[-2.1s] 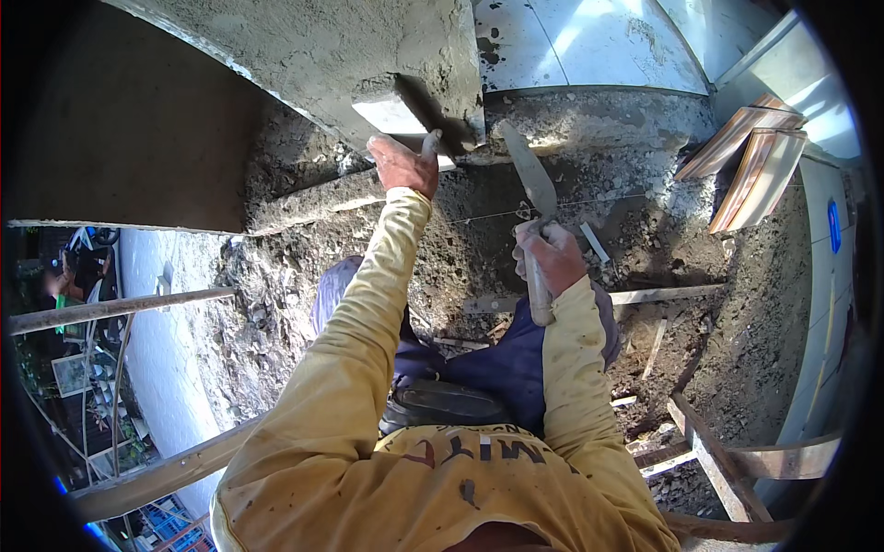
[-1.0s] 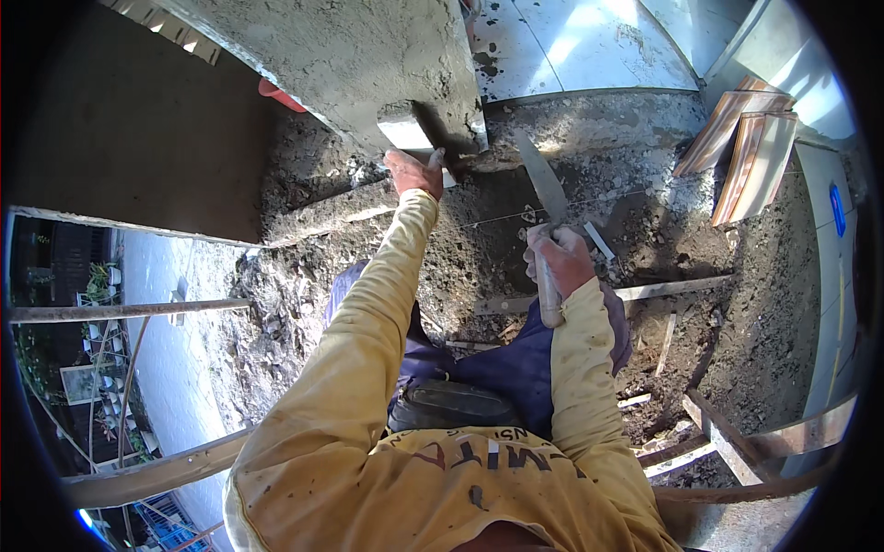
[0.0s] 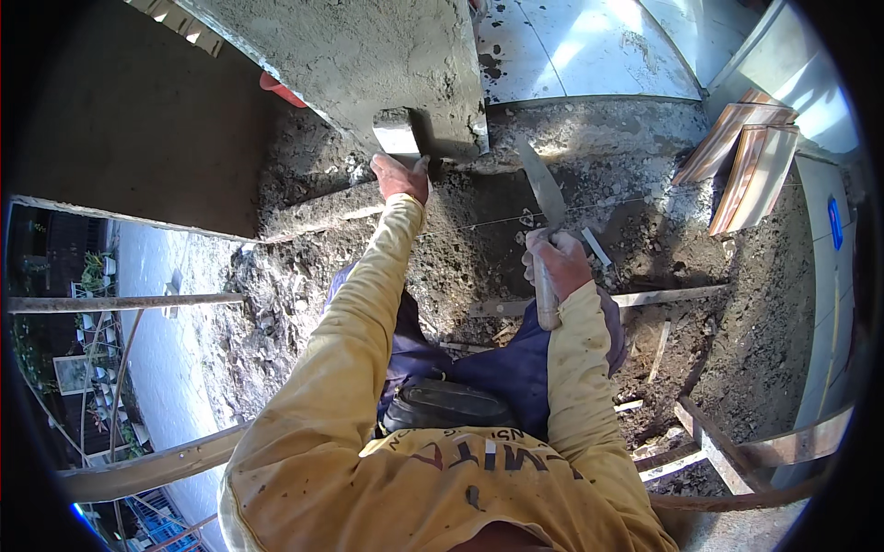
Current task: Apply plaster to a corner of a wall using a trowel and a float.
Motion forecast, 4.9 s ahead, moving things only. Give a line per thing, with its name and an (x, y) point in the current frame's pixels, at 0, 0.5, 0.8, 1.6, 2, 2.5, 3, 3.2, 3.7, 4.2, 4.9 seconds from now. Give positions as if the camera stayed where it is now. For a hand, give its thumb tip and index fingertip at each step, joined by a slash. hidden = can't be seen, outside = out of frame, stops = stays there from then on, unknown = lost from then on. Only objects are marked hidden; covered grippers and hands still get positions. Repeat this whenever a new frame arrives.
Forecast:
rectangular plastering float: (401, 144) (355, 63) (367, 104) (341, 75) (386, 122) (368, 116) (370, 124) (387, 138) (287, 82) (303, 223) (290, 245)
pointed metal trowel: (543, 188) (533, 175) (524, 172) (528, 175) (538, 181) (544, 182) (533, 178) (541, 179) (524, 184) (446, 198) (428, 167)
left hand: (428, 159)/(380, 157) (391, 56)/(318, 65) (405, 111)/(346, 117) (376, 75)/(308, 82) (420, 135)/(362, 139) (400, 132)/(353, 131) (401, 135)/(343, 135) (416, 152)/(363, 153) (296, 63)/(239, 79) (300, 218)/(293, 228) (284, 244)/(281, 250)
right hand: (535, 240)/(531, 242) (523, 230)/(522, 234) (519, 226)/(516, 230) (523, 228)/(520, 232) (532, 232)/(530, 235) (538, 235)/(535, 235) (528, 229)/(526, 232) (532, 230)/(532, 235) (523, 241)/(525, 238) (477, 230)/(486, 230) (456, 193)/(478, 188)

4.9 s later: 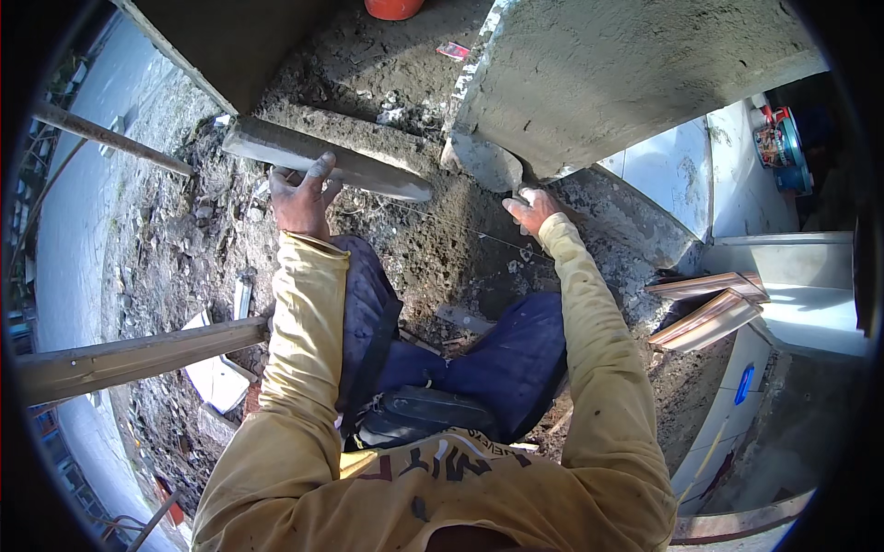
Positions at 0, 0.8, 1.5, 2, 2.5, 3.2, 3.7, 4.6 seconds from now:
rectangular plastering float: (327, 160) (346, 160) (360, 159) (362, 161) (363, 161) (370, 160) (372, 159) (382, 162)
pointed metal trowel: (489, 163) (523, 149) (531, 130) (509, 142) (512, 149) (530, 128) (525, 150) (551, 174)
left hand: (325, 156)/(308, 158) (348, 156)/(324, 157) (365, 154)/(345, 153) (369, 157)/(346, 155) (367, 157)/(347, 153) (374, 158)/(356, 154) (374, 157)/(354, 152) (387, 160)/(364, 154)
right hand: (503, 205)/(518, 210) (541, 200)/(553, 191) (550, 186)/(567, 170) (533, 181)/(549, 173) (536, 191)/(553, 179) (553, 179)/(571, 170) (552, 191)/(567, 180) (552, 227)/(566, 225)

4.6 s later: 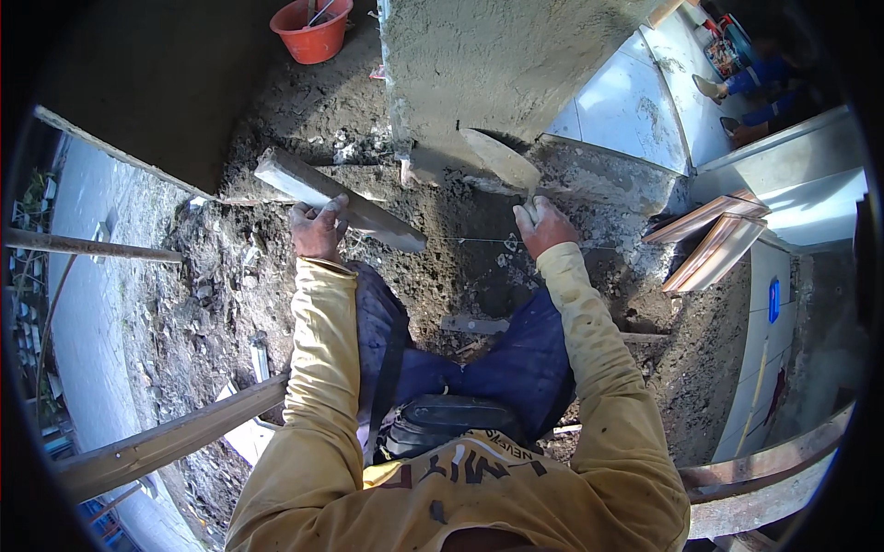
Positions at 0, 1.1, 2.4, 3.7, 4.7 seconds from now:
rectangular plastering float: (340, 200) (420, 108) (407, 188) (421, 164) outside
pointed metal trowel: (501, 160) (522, 189) (505, 129) (523, 168) (539, 180)
left hand: (342, 197)/(322, 198) (448, 132)/(391, 117) (416, 189)/(394, 178) (444, 175)/(396, 153) (476, 11)/outside
right hand: (518, 209)/(533, 203) (524, 236)/(531, 249) (520, 198)/(531, 194) (521, 227)/(533, 224) (531, 230)/(536, 238)

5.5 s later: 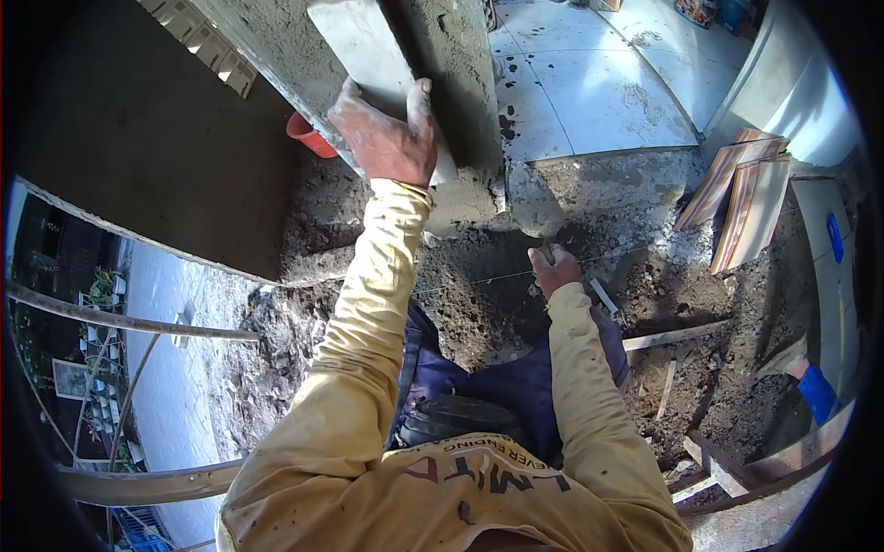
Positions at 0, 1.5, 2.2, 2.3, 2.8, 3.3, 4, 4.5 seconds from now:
rectangular plastering float: (383, 83) (366, 24) (353, 214) (350, 242) (348, 265) (353, 265) stops
pointed metal trowel: (533, 203) (562, 210) (532, 37) outside (503, 6) (492, 53) (458, 21) (457, 13)
left hand: (431, 85)/(356, 82) (415, 38)/(337, 24) (374, 218)/(333, 212) (364, 244)/(327, 241) (360, 268)/(330, 264) (365, 266)/(334, 262) stops
right hand: (531, 249)/(540, 257) (552, 255)/(556, 268) (555, 122)/(568, 118) (551, 76)/(570, 68) (551, 87)/(565, 70) (544, 121)/(556, 102) (515, 85)/(532, 72) (507, 91)/(524, 80)

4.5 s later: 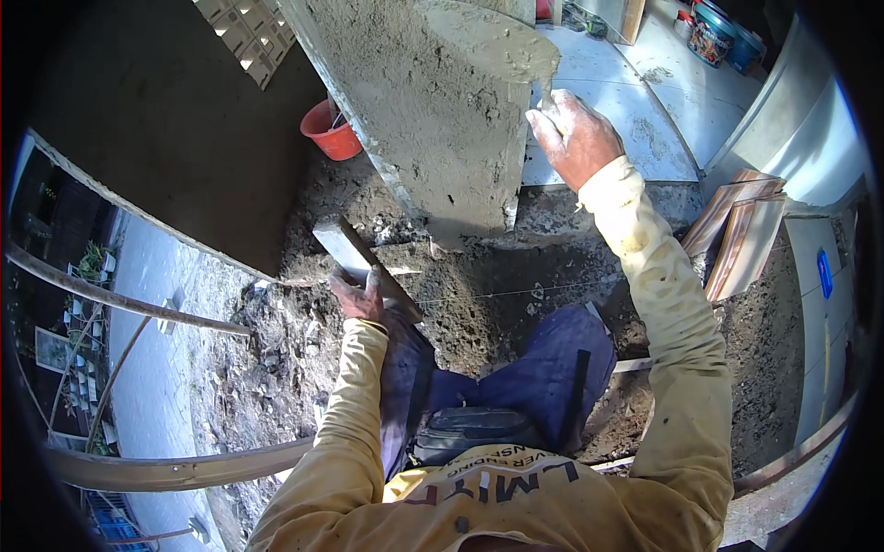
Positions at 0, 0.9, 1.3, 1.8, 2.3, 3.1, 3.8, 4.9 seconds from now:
pointed metal trowel: (500, 41) (474, 160) (462, 153) (469, 177) (494, 172) (502, 114) (495, 196) (487, 188)
right hand: (537, 120)/(552, 112) (534, 190)/(542, 178) (519, 178)/(529, 163) (520, 199)/(525, 178) (538, 204)/(546, 190) (535, 174)/(549, 168) (534, 223)/(545, 214) (523, 218)/(534, 206)

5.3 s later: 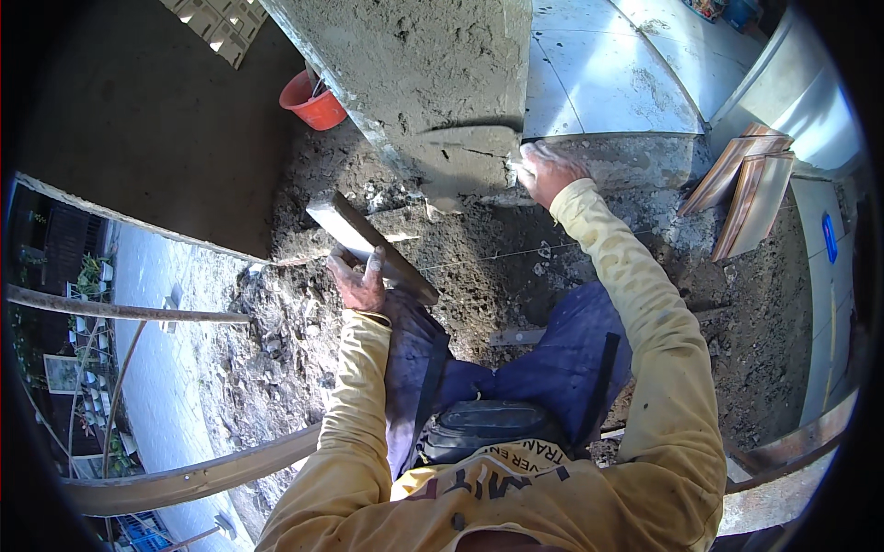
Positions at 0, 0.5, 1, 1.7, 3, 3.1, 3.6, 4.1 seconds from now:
pointed metal trowel: (470, 139) (453, 115) (491, 151) (501, 169) (513, 191) (514, 189) (510, 206) (521, 186)
right hand: (519, 164)/(528, 150) (503, 148)/(516, 137) (535, 172)/(545, 161) (542, 191)/(548, 182) (549, 208)/(554, 195) (551, 206)/(556, 193) (546, 220)/(549, 205) (557, 203)/(562, 188)

